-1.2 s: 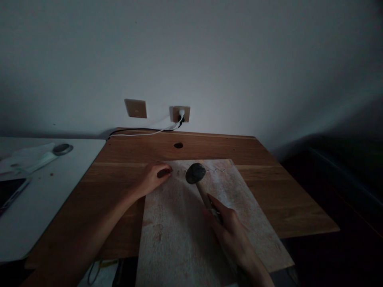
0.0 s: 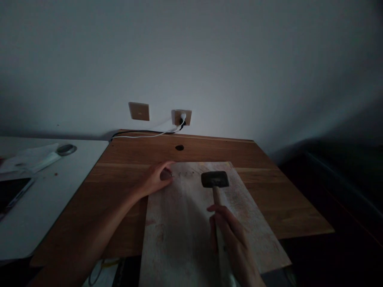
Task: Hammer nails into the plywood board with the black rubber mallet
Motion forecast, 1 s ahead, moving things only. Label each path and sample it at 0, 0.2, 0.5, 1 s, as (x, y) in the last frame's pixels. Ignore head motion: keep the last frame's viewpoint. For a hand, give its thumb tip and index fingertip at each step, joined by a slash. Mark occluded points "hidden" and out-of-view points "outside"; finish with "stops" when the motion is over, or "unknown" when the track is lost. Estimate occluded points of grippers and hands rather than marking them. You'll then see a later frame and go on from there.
black rubber mallet: (219, 211) (215, 222) (211, 218) (221, 214)
left hand: (171, 177)/(175, 165) (172, 174)/(175, 163) (164, 201)/(165, 187) (176, 216)/(175, 205)
right hand: (214, 211)/(207, 207) (215, 213)/(207, 214) (211, 229)/(205, 214) (213, 279)/(210, 246)

